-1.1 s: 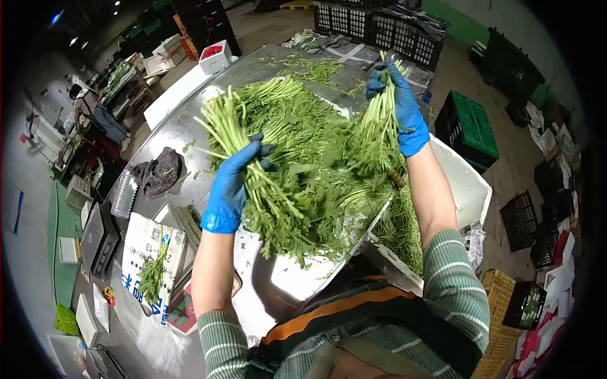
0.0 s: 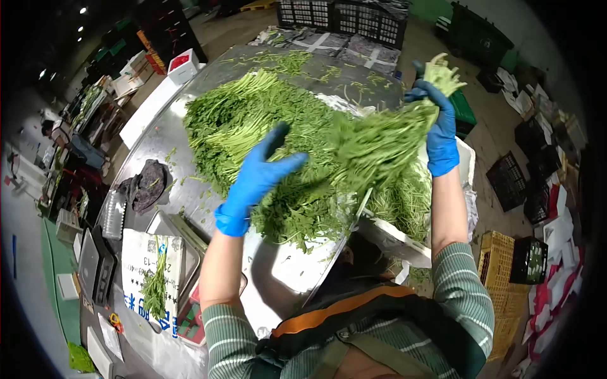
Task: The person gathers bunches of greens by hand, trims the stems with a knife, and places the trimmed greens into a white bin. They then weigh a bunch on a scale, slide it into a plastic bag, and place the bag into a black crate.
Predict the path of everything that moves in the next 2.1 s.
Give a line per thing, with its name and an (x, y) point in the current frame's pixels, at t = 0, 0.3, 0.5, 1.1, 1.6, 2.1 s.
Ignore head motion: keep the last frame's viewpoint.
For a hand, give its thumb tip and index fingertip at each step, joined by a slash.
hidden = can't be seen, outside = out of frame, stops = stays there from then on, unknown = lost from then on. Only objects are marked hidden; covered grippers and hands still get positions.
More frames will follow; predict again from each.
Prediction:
bunch of leafy greens: (394, 133) (460, 147) (398, 163) (315, 136) (378, 145) (403, 157)
knife with wooden handle: (376, 145) (376, 145) (370, 142) (360, 138) (387, 116) hidden
left hand: (309, 164)/(287, 128) (326, 170)/(315, 140) (394, 191)/(382, 143) (319, 119)/(319, 113) (382, 127)/(389, 129) (422, 157)/(420, 161)
right hand: (413, 96)/(406, 87) (439, 129)/(449, 117) (399, 133)/(403, 126) (368, 145)/(371, 143) (402, 130)/(404, 119) (431, 189)/(434, 184)

